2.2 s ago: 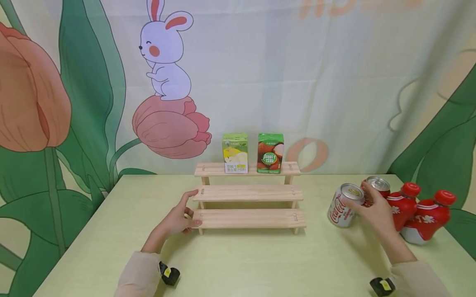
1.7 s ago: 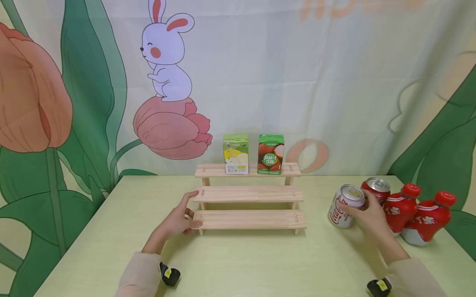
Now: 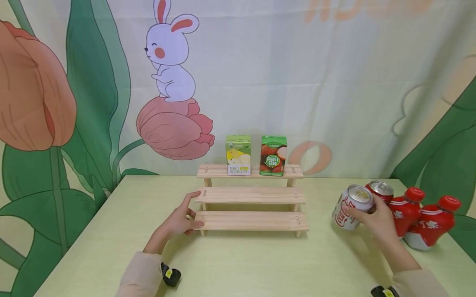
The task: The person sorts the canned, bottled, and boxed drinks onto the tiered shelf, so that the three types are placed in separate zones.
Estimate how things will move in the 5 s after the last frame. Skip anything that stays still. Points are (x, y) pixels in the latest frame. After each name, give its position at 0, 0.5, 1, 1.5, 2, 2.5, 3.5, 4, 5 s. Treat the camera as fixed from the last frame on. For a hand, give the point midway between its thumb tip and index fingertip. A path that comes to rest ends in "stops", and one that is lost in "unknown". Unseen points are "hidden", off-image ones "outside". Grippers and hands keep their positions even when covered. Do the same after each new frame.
white Coca-Cola can: (352, 208) (350, 205) (343, 202) (332, 200) (321, 197) (310, 195) (287, 191) (273, 186) (248, 182)
right hand: (345, 193) (343, 191) (339, 189) (329, 188) (318, 186) (307, 185) (284, 182) (271, 175) (248, 172)

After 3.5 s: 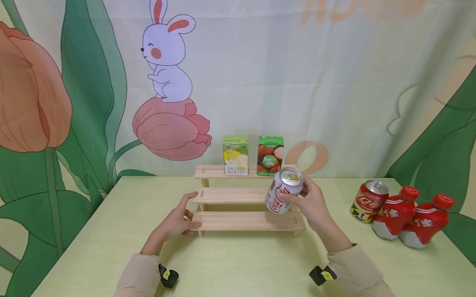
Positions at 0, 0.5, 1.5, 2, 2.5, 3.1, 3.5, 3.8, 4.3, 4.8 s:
white Coca-Cola can: (284, 191) (270, 186) (246, 182) (241, 181) stops
right hand: (281, 181) (268, 175) (245, 172) (239, 171) (241, 171) (250, 175) (257, 179) (266, 181) (280, 186) (299, 188)

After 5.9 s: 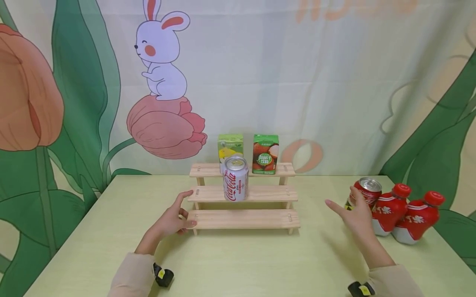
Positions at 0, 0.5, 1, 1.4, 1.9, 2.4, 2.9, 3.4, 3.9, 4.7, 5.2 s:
red and yellow cola can: (365, 195) (365, 195) (363, 196) (358, 194) (358, 194) (359, 192) (358, 191) (355, 194) (355, 195) (352, 198) (348, 201)
right hand: (332, 188) (345, 190) (346, 186) (343, 185) (351, 179) (354, 177) (353, 176) (352, 175) (352, 176) (349, 178) (345, 180)

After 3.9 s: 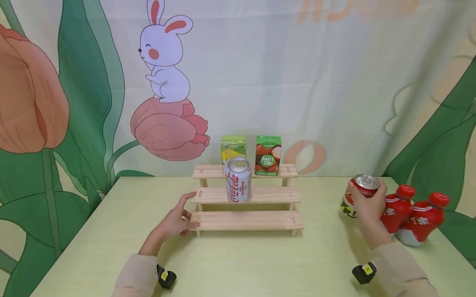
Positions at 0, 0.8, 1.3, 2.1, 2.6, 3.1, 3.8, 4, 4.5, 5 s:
red and yellow cola can: (358, 196) (355, 200) (352, 203) (336, 204) (324, 201) (314, 197) (300, 189) (296, 188) (287, 183) (280, 182)
right hand: (355, 177) (353, 179) (348, 182) (332, 183) (320, 181) (309, 178) (296, 172) (292, 171) (283, 167) (275, 165)

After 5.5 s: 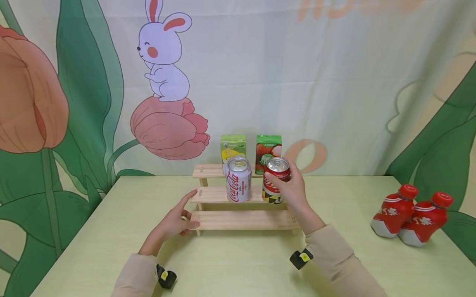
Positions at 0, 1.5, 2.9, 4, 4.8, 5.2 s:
right hand: (271, 163) (276, 171) (293, 183) (319, 200) (345, 202) (357, 204)

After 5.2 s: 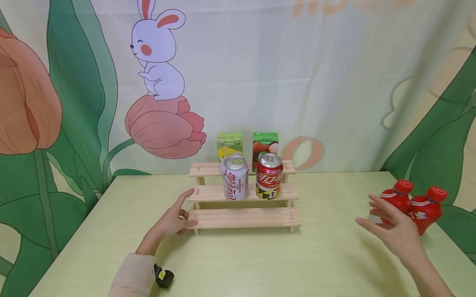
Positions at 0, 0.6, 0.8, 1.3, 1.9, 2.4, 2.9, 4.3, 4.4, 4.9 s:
red and white drink bottle: (392, 202) (392, 202) (392, 202) (392, 202) (379, 202) (378, 201) (379, 203) (382, 209) (381, 210) (372, 213)
right hand: (354, 201) (380, 200) (387, 201) (387, 199) (375, 192) (373, 189) (371, 187) (379, 193) (378, 194) (369, 197)

